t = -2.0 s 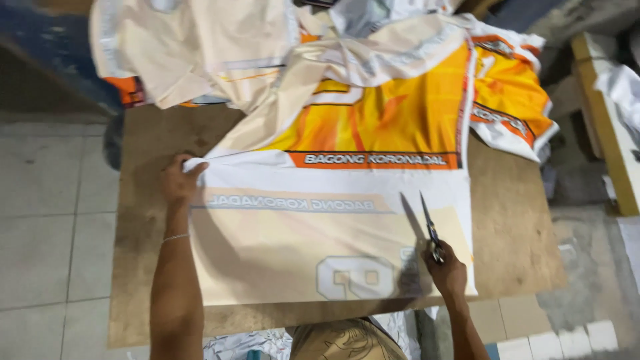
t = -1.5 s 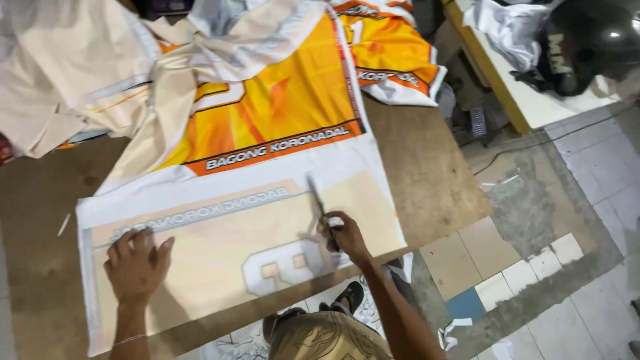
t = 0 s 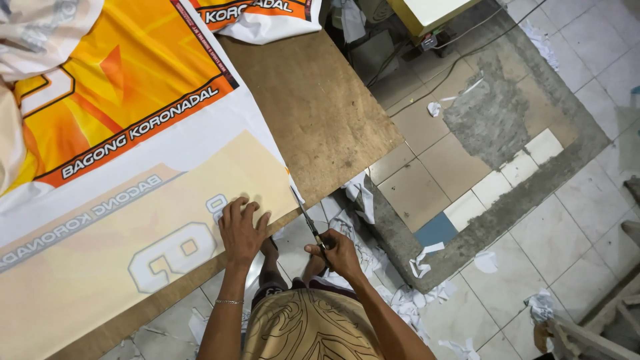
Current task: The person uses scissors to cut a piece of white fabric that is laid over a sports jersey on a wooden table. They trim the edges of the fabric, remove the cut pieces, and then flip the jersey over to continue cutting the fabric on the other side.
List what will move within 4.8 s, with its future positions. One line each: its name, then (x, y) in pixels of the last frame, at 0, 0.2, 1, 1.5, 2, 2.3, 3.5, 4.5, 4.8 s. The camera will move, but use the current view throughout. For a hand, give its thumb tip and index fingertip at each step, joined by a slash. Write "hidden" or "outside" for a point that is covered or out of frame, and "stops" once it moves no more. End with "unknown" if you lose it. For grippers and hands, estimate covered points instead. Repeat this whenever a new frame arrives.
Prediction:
black-handled scissors: (312, 227) (308, 222) (293, 216) (283, 203) (311, 198) (308, 195) (292, 173) (275, 153) (297, 122)
left hand: (269, 214)/(256, 209) (268, 214)/(256, 209) (264, 213)/(254, 194) (250, 218)/(254, 195) (282, 203)/(275, 185) (280, 200)/(275, 187) (279, 201)/(273, 184) (283, 188)/(273, 179) (288, 181)/(273, 156)
right hand: (308, 248)/(320, 242) (298, 247)/(319, 240) (277, 234)/(293, 241) (262, 218)/(284, 225) (308, 223)/(327, 211) (310, 213)/(322, 202) (288, 196)/(307, 189) (279, 168)/(281, 164) (312, 124)/(307, 123)

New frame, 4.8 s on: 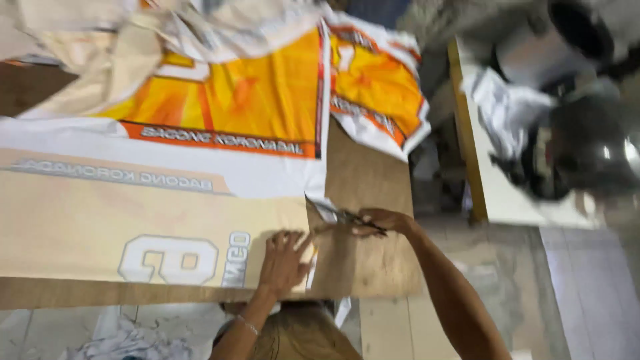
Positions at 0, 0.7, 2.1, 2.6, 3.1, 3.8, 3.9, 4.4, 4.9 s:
black-handled scissors: (346, 216) (339, 191) (317, 191) (302, 192) (287, 197) (268, 211) (266, 215) (243, 219) (232, 210)
left hand: (309, 261)/(312, 232) (340, 246)/(325, 222) (354, 253)/(339, 227) (289, 250)/(277, 237) (284, 256)/(273, 239) (274, 255)/(271, 237) (259, 245)/(259, 228) (211, 238)/(205, 225) (211, 242)/(206, 226)
right hand: (358, 228)/(352, 220) (352, 203)/(353, 196) (326, 203)/(330, 192) (314, 207)/(316, 191) (299, 217)/(304, 200) (265, 225)/(276, 214) (268, 231)/(275, 222) (230, 237)/(250, 235) (225, 221)/(234, 221)

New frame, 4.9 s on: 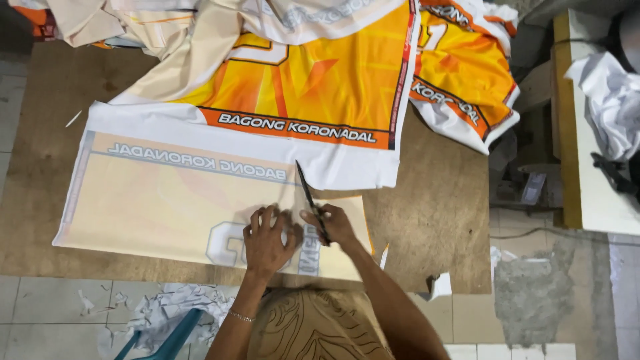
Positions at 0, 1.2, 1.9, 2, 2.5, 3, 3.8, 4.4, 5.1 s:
black-handled scissors: (313, 205) (304, 164) (270, 159) (267, 157) (232, 156) (204, 149) (128, 141) (178, 148) (303, 232)
folded cream jersey panel, number 9: (205, 205) (205, 205) (205, 205) (205, 205) (205, 205) (205, 205) (205, 205) (205, 205) (223, 229)
left hand: (290, 233)/(285, 216) (281, 230)/(279, 209) (206, 214)/(201, 199) (205, 214)/(201, 201) (200, 218)/(200, 201) (196, 221)/(197, 203) (203, 219)/(193, 200) (175, 212)/(164, 190) (136, 245)/(128, 236)
right hand: (308, 216)/(313, 215) (311, 184)/(314, 170) (281, 174)/(283, 164) (277, 168)/(278, 162) (241, 163)/(244, 157) (216, 159)/(212, 152) (135, 156)/(145, 146) (185, 163)/(198, 149) (295, 255)/(310, 236)

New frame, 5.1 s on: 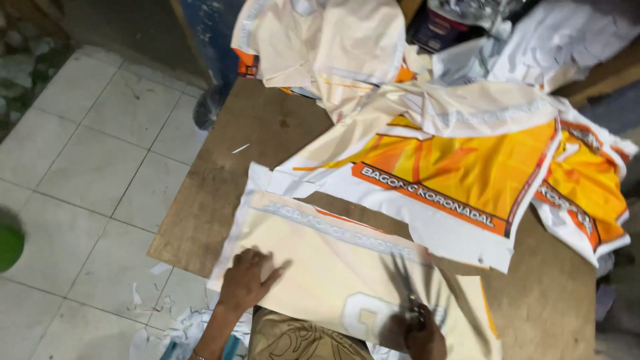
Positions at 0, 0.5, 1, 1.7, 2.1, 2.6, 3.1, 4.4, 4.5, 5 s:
black-handled scissors: (413, 298) (430, 317) (411, 299) (324, 218) (314, 216) (341, 248) (478, 272) (281, 315) (282, 316) (282, 308)
folded cream jersey panel, number 9: (345, 275) (368, 287) (368, 287) (368, 287) (368, 287) (368, 287) (385, 256) stops
left hand: (281, 272)/(268, 260) (293, 191)/(279, 189) (291, 190)/(292, 166) (291, 182)/(303, 168) (291, 178)/(300, 169) (283, 163)/(278, 137) (344, 261)/(343, 218) (286, 274)/(281, 257) (283, 275)/(279, 257) (280, 283)/(270, 266)
right hand: (404, 320)/(418, 304) (421, 343)/(438, 328) (397, 323)/(417, 304) (312, 236)/(327, 213) (307, 235)/(320, 217) (338, 262)/(348, 249) (471, 292)/(481, 284) (269, 326)/(278, 329) (265, 327)/(278, 331) (270, 321)/(278, 327)

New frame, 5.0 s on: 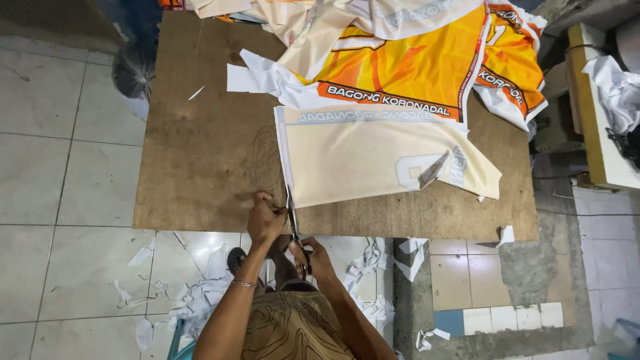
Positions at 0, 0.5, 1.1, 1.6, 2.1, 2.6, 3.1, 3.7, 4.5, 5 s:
black-handled scissors: (295, 230) (280, 195) (279, 148) (281, 107) (279, 100) (405, 195) (592, 224) (632, 225) (555, 186) (533, 166)
folded cream jersey panel, number 9: (375, 157) (377, 153) (379, 149) (384, 150) (384, 151) (380, 161) (353, 188) (368, 202) outside outside
left hand: (284, 211)/(270, 200) (284, 211)/(270, 199) (287, 205)/(271, 200) (287, 209)/(272, 201) (287, 222)/(278, 211) (308, 222)/(295, 201) (375, 220)/(348, 199) (371, 205)/(369, 205) outside (377, 171)/(387, 141)
right hand: (289, 241)/(295, 248) (294, 216)/(294, 231) (284, 195)/(293, 206) (284, 159)/(287, 177) (281, 142)/(288, 159) (361, 215)/(371, 216) (437, 221)/(440, 228) (446, 217)/(447, 222) (447, 217)/(450, 226) (445, 215)/(451, 221)

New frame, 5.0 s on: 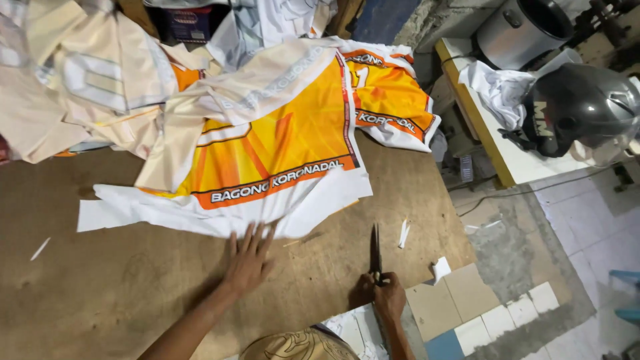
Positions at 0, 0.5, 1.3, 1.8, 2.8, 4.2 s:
black-handled scissors: (377, 262) (455, 299) (450, 240) stops
orange jersey panel, Domingo 01: (255, 140) (261, 140) (188, 275) (310, 280) (279, 207) (252, 182)
left hand: (275, 260)/(273, 228) outside (160, 274)/(110, 270) (280, 299)/(267, 271) (129, 162)/(108, 150) (122, 309)/(94, 314)
right hand: (368, 276)/(379, 278) (425, 274)/(406, 275) (371, 230)/(377, 218) (323, 264)/(322, 236) (407, 147)/(422, 128) (383, 223)/(388, 223)

